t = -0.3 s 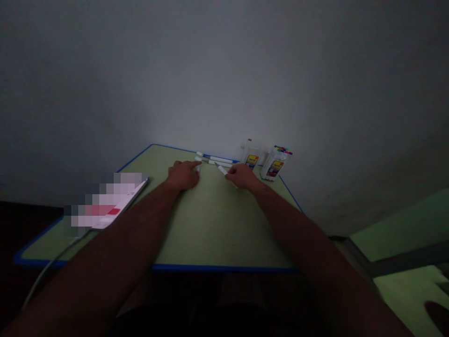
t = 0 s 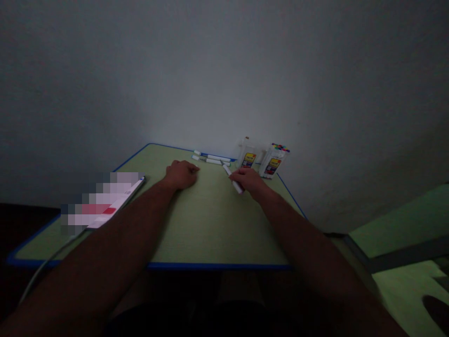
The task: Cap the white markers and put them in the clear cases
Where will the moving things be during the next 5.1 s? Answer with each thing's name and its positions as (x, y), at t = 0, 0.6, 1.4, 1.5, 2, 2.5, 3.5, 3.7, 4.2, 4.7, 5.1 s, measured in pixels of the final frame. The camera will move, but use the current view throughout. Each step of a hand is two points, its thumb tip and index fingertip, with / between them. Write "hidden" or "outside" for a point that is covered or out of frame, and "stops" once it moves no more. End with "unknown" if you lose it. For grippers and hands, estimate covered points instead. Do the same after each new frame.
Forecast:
white cap with pink end: (195, 168) (196, 171) (205, 171) (205, 170) (205, 169) (205, 170) (206, 171) (205, 171) (203, 167) (207, 171) (209, 174)
left hand: (194, 176)/(198, 169) (193, 175)/(195, 170) (207, 174)/(205, 169) (207, 173)/(206, 169) (207, 173)/(205, 169) (208, 173)/(206, 169) (210, 172)/(206, 170) (210, 172)/(206, 170) (206, 169)/(205, 166) (209, 175)/(209, 170) (212, 178)/(212, 174)
right hand: (229, 177)/(230, 179) (232, 173)/(234, 177) (229, 176)/(230, 179) (229, 177)/(230, 179) (229, 178)/(230, 179) (228, 178)/(229, 179) (228, 179)/(229, 180) (228, 180)/(229, 180) (229, 182)/(229, 182) (227, 185)/(228, 184) (227, 186)/(226, 184)

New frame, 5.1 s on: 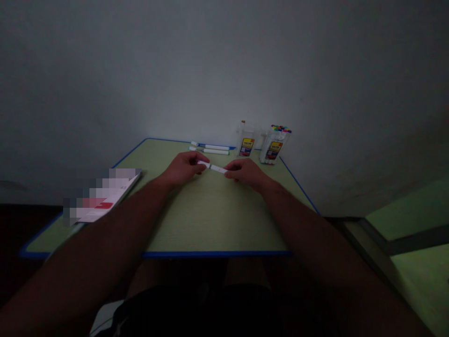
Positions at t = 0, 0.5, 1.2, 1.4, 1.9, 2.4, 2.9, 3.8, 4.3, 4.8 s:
white marker with pink end: (221, 170) (219, 170) (217, 159) stops
white cap with pink end: (204, 164) (205, 164) (195, 160) (199, 165) (195, 160) (199, 154) (194, 157) (199, 162) stops
left hand: (207, 167)/(207, 163) (214, 171)/(214, 166) (204, 163)/(200, 158) (205, 168)/(202, 163) (203, 164)/(200, 159) (211, 161)/(206, 155) (205, 160)/(202, 155) (210, 165)/(209, 163) (210, 165)/(209, 160) (208, 164)/(206, 165)
right hand: (225, 175)/(223, 173) (224, 176)/(222, 173) (226, 165)/(228, 158) (224, 165)/(226, 157) (229, 163)/(230, 158) (230, 172)/(228, 169) (229, 166)/(230, 161) (225, 164)/(226, 159) (228, 161)/(231, 160) (227, 161)/(231, 161)

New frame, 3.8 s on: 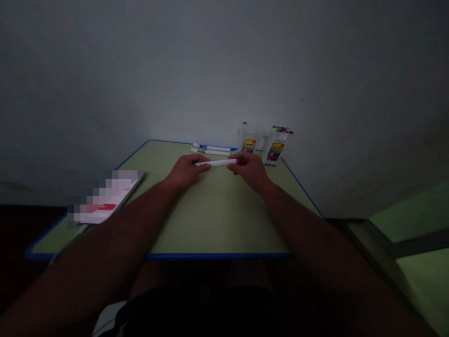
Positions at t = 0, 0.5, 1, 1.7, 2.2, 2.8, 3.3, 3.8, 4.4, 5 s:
white marker with pink end: (220, 163) (218, 163) (218, 163) (215, 160) (208, 164) (221, 165) (222, 160) (223, 158) (254, 122) (264, 119)
white cap with pink end: (201, 164) (200, 163) (203, 163) (195, 148) (196, 142) (232, 158) (241, 155) (242, 153) (277, 122) (277, 108)
left hand: (211, 167)/(211, 164) (212, 167)/(210, 161) (210, 166)/(208, 167) (209, 158)/(204, 155) (207, 156)/(205, 160) (218, 173)/(218, 170) (210, 167)/(209, 162) (209, 165)/(208, 161) unknown
right hand: (226, 166)/(228, 161) (229, 163)/(232, 162) (229, 163)/(233, 162) (228, 170)/(228, 169) (226, 167)/(227, 172) (228, 158)/(230, 161) (242, 152)/(244, 154) (244, 149)/(246, 152) (281, 116)/(285, 121) (280, 97)/(281, 97)

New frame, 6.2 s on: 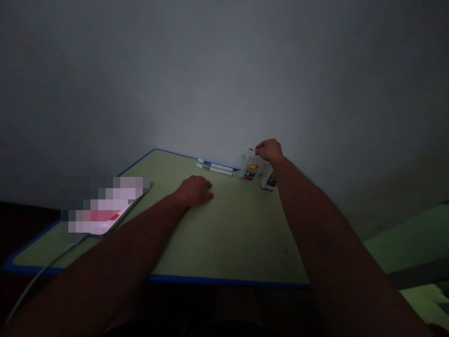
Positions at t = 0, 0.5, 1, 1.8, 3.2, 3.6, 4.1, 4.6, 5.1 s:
white marker with green end: (220, 171) (220, 171) (220, 171) (220, 171) (224, 181) (228, 185) stops
white cap with green end: (201, 160) (201, 160) (201, 160) (201, 160) (201, 160) (201, 160) (201, 160) (202, 165) (204, 171)
left hand: (212, 195)/(212, 187) (212, 195)/(212, 187) (212, 195)/(212, 187) (209, 189)/(206, 184) (198, 183)/(195, 180) (196, 183)/(194, 180) (193, 166)/(199, 157) (189, 166)/(195, 159) (185, 171)/(187, 169)
right hand: (257, 153)/(256, 149) (256, 153)/(255, 150) (257, 153)/(254, 150) (243, 146)/(242, 150) (226, 184)/(224, 183) (229, 188)/(225, 184) (230, 185)/(228, 182) stops

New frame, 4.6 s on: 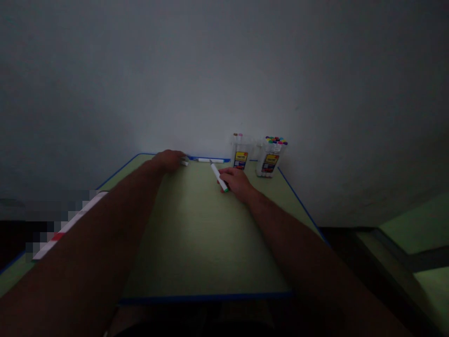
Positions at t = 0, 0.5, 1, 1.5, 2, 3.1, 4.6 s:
white marker with green end: (218, 177) (219, 177) (218, 182) (216, 181) (214, 183) (215, 184) (208, 181)
white cap with green end: (187, 163) (187, 170) (186, 179) (187, 181) (187, 181) (187, 181) (182, 178)
left hand: (176, 165)/(183, 156) (172, 172)/(174, 169) (189, 179)/(187, 181) (188, 179)/(192, 179) (188, 179)/(193, 178) (188, 179)/(189, 179) (186, 177)/(183, 176)

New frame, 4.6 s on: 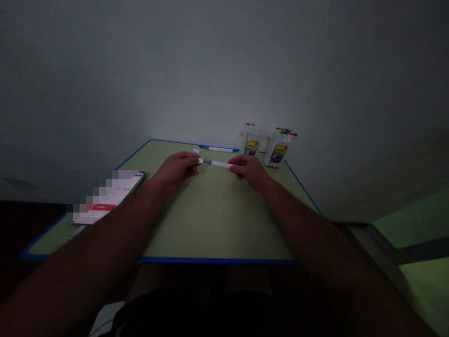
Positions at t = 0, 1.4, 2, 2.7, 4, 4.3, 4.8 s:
white marker with green end: (223, 165) (221, 159) (217, 165) (215, 160) stops
white cap with green end: (199, 161) (195, 156) (199, 157) (192, 161) stops

